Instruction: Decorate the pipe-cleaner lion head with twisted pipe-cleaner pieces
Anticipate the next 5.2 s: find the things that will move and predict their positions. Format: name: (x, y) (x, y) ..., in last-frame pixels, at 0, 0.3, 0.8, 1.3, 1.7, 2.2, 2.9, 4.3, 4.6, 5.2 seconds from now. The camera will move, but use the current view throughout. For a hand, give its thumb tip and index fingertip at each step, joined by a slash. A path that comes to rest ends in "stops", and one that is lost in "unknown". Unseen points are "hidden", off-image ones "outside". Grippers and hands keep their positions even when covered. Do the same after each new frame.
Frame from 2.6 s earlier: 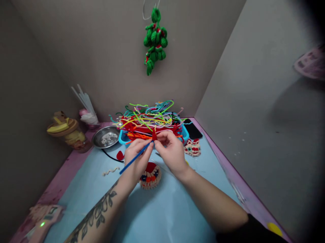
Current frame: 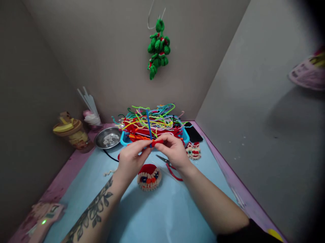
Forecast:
blue pipe cleaner: (149, 127) (148, 128) (164, 141) (161, 161) (161, 160) (151, 144) stops
left hand: (152, 149)/(153, 143) (154, 147)/(152, 140) (154, 149)/(156, 146) (148, 141)/(144, 138) (148, 143)/(146, 140) (150, 142)/(147, 140) (150, 141)/(145, 140) (150, 144)/(152, 142) (151, 143)/(152, 144) (151, 143)/(151, 146)
right hand: (155, 144)/(156, 142) (155, 145)/(157, 143) (158, 145)/(155, 145) (156, 153)/(148, 152) (150, 146)/(151, 144) (151, 145)/(154, 149) (150, 147)/(149, 142) (151, 147)/(157, 148) stops

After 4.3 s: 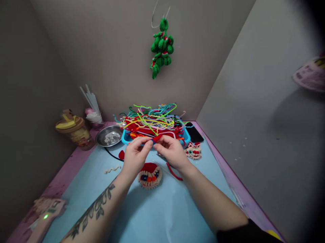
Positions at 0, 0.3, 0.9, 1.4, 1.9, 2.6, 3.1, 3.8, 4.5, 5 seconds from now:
blue pipe cleaner: (153, 142) (153, 143) (153, 142) (154, 141) (153, 144) (163, 141) (147, 137) (142, 142) (141, 142) (146, 138)
right hand: (153, 146)/(158, 147) (153, 145)/(157, 147) (153, 144)/(158, 147) (154, 143)/(159, 147) (154, 145)/(159, 148) (156, 142)/(158, 139) (155, 144)/(156, 147) (156, 139)/(157, 142) (154, 149)/(157, 132) (158, 143)/(157, 141)

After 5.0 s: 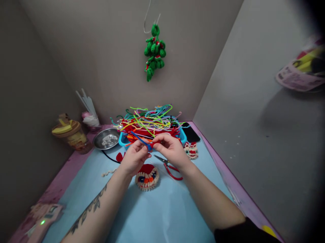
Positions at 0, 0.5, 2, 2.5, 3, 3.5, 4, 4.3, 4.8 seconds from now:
left hand: (149, 146)/(148, 143) (149, 145)/(146, 148) (151, 145)/(148, 146) (155, 147)/(154, 146) (157, 147)/(156, 150) (155, 145)/(155, 148) stops
right hand: (153, 144)/(152, 143) (152, 151)/(148, 151) (159, 143)/(153, 130) (155, 139)/(155, 142) (155, 141)/(156, 143) (155, 141)/(154, 143) (154, 142)/(153, 144) (154, 141)/(153, 143) (154, 139)/(154, 141)

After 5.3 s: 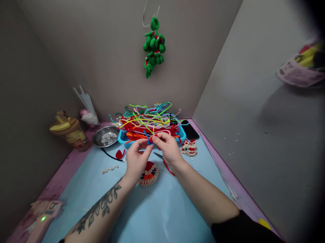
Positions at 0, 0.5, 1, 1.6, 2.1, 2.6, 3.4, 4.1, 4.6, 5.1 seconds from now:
red pipe-cleaner piece: (152, 139) (152, 139) (157, 136) (153, 138) (152, 139) (152, 140) (151, 137) (152, 137) (152, 135) (143, 138)
blue pipe cleaner: (148, 138) (149, 143) (145, 135) (144, 139) (149, 143) (150, 143) (139, 141) (140, 145) (147, 142) (138, 140)
left hand: (153, 145)/(148, 141) (152, 145)/(150, 143) (154, 144)/(148, 139) (151, 143)/(147, 142) (149, 142)/(148, 142) (150, 142)/(148, 143) (150, 140)/(146, 139) (152, 145)/(147, 138) (146, 144)/(147, 145) (139, 142)/(141, 139)
right hand: (152, 137)/(153, 140) (151, 140)/(153, 142) (156, 134)/(155, 137) (153, 141)/(151, 138) (155, 140)/(150, 134) (155, 141)/(149, 137) (155, 139)/(154, 131) (152, 142)/(152, 141) (156, 142)/(156, 136) (176, 171)/(174, 163)

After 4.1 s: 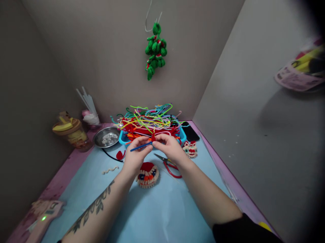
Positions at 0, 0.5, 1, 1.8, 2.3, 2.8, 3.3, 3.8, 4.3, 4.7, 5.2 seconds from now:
red pipe-cleaner piece: (153, 138) (153, 137) (144, 140) (141, 139) (143, 139) (141, 136) (144, 117) (149, 117) (144, 118) (136, 133) (152, 143)
blue pipe cleaner: (141, 146) (148, 142) (141, 141) (142, 140) (144, 141) (143, 139) (143, 124) (148, 123) (146, 119) (146, 123) (146, 123)
red and yellow scissors: (169, 165) (169, 165) (170, 164) (155, 162) (153, 158) (153, 154) (155, 132) (162, 131) (166, 125) (172, 159) (168, 164)
left hand: (153, 146)/(148, 139) (147, 145)/(148, 147) (140, 143)/(142, 140) (137, 140)/(139, 144) (138, 142)/(141, 147) (137, 139)/(139, 136) (141, 119)/(144, 117) (148, 118)/(150, 118) (145, 119)/(145, 119) (136, 131)/(135, 136) (152, 142)/(150, 152)
right hand: (153, 143)/(153, 143) (157, 143)/(157, 137) (177, 172)/(174, 164) (150, 162)/(156, 169) (146, 159)/(154, 165) (149, 155)/(154, 158) (151, 134)/(161, 132) (158, 133)/(167, 133) (162, 125)/(171, 122) (175, 162)/(178, 162) (156, 147)/(154, 141)

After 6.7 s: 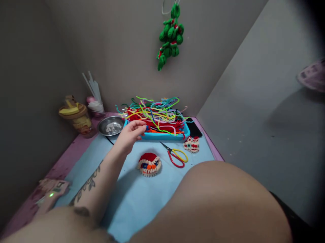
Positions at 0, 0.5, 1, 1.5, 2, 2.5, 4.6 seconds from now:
red pipe-cleaner piece: (145, 128) (143, 126) (142, 130) (150, 131) (153, 136) (147, 130) hidden
left hand: (147, 128)/(145, 125) (145, 130)/(142, 123) (145, 133)/(143, 123) (152, 135)/(151, 127) (154, 136)/(154, 137) (145, 129)/(143, 127) unknown

